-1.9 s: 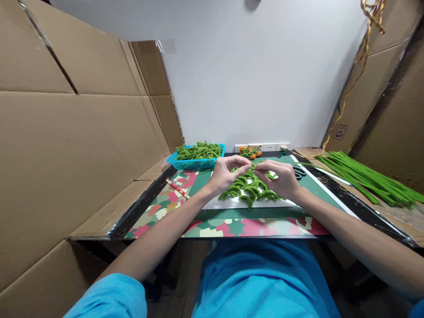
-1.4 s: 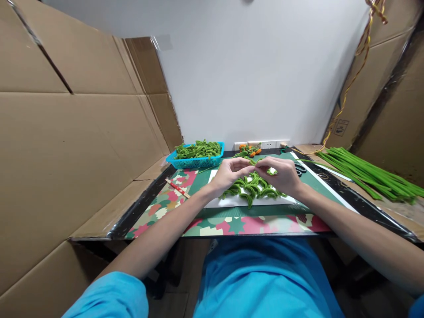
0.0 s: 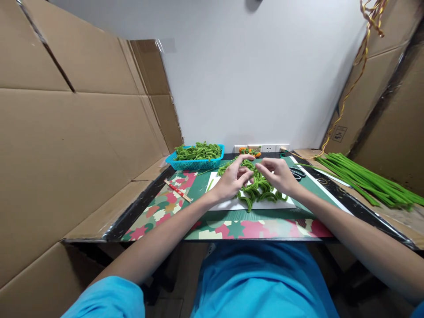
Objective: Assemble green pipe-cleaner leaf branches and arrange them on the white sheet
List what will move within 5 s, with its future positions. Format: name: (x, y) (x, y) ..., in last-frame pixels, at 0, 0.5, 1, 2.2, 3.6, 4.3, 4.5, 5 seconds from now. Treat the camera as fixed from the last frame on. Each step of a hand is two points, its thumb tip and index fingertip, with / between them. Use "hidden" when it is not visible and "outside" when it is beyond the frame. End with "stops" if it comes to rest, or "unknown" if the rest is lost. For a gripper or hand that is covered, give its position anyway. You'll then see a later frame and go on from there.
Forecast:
thin green wire stem: (248, 169) (244, 170) (248, 173) (246, 173) (231, 169) stops
left hand: (257, 172)/(256, 160) (254, 171)/(247, 171) (258, 175)/(251, 171) (257, 173)/(250, 172) (256, 171)/(251, 164) (257, 170)/(252, 176) (256, 168)/(253, 171) (256, 171)/(256, 174)
right hand: (255, 163)/(264, 175) (284, 162)/(284, 157) (268, 157)/(268, 152) (255, 174)/(250, 166) (256, 170)/(252, 167) (258, 170)/(254, 170) (258, 169)/(254, 170) (257, 170)/(257, 172)

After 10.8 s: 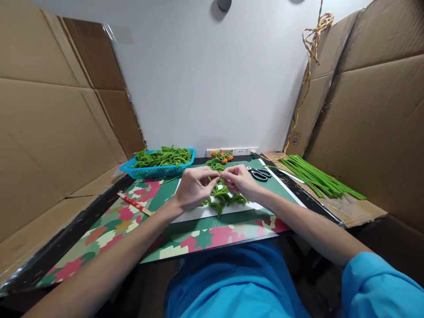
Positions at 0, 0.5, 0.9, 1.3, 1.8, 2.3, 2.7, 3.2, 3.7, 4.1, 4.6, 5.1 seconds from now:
thin green wire stem: (199, 174) (203, 176) (200, 175) (198, 176) (200, 178) (201, 176) (200, 179) (201, 177) (202, 178) (204, 180) (203, 183) (204, 179)
left hand: (220, 179)/(221, 181) (226, 180)/(224, 182) (224, 177)/(223, 179) (222, 177)/(221, 178) (227, 181)/(224, 185) (221, 182)/(226, 180) (225, 180)/(224, 181) (226, 179)/(225, 180) (224, 179)/(222, 182) (225, 182)/(225, 185) (221, 185)/(221, 193) (223, 182)/(223, 186)
right hand: (219, 168)/(229, 183) (223, 178)/(227, 182) (220, 173)/(228, 182) (221, 172)/(227, 181) (225, 179)/(229, 183) (220, 171)/(234, 179) (224, 179)/(226, 182) (220, 173)/(230, 183) (224, 180)/(228, 184) stops

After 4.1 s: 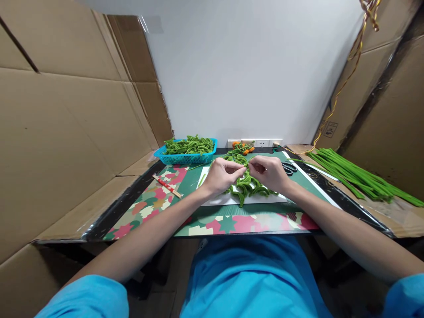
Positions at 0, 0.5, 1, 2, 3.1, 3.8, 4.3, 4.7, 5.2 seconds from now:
curved green pipe-cleaner leaf: (240, 197) (240, 197) (240, 197) (240, 197) (240, 197) (240, 197) (243, 196) (243, 189) (241, 187)
short green pipe-cleaner piece: hidden hidden hidden hidden (271, 185) (272, 188) (262, 188) (259, 184) (262, 191)
left hand: (247, 169)/(247, 173) (243, 172)/(243, 179) (245, 170)/(244, 173) (243, 169)/(242, 174) (216, 156)/(217, 159) (217, 167)/(211, 172) (231, 213)/(255, 201) (240, 193)/(250, 192) (221, 161)/(215, 170)
right hand: (250, 167)/(251, 171) (248, 168)/(252, 174) (249, 168)/(251, 173) (249, 167)/(248, 168) (267, 158)/(265, 158) (275, 186)/(274, 182) (262, 192)/(266, 192) (258, 186)/(261, 186) (264, 194)/(264, 191)

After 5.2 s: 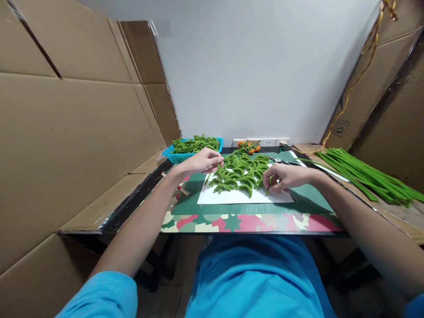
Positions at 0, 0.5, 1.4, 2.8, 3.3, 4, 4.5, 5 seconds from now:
long green pipe cleaner: (303, 160) (303, 160) (301, 149) (227, 152) (243, 137) (247, 141) (249, 144) (249, 158)
left hand: (226, 159)/(220, 169) (214, 167)/(202, 169) (215, 161)/(210, 166) (236, 158)/(239, 149) (228, 142)/(232, 138) (251, 163)/(248, 171) (257, 170)/(253, 175) (264, 180)/(249, 188)
right hand: (270, 193)/(270, 191) (269, 194)/(268, 188) (306, 150)/(307, 149) (248, 169)/(249, 173) (256, 156)/(245, 143) (259, 159)/(249, 156) (259, 159)/(246, 151) (254, 160)/(241, 146)

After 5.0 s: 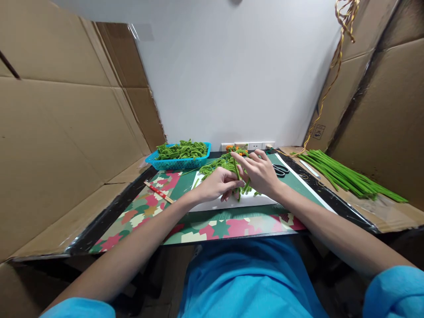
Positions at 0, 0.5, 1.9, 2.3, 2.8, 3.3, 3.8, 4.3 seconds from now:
long green pipe cleaner: (235, 164) (237, 169) (237, 151) (232, 156) (235, 153) (233, 164) stops
left hand: (251, 185)/(237, 193) (253, 189)/(242, 197) (235, 165)/(228, 174) (226, 169)/(221, 177) (230, 164)/(222, 174) (222, 157)/(216, 168) (221, 154)/(213, 165) (220, 152)/(211, 163)
right hand: (242, 166)/(228, 152) (241, 166)/(230, 155) (253, 161)/(243, 142) (248, 169)/(234, 153) (243, 170)/(241, 163) (243, 169)/(244, 164) (245, 168)/(250, 169) (245, 167)/(250, 171)

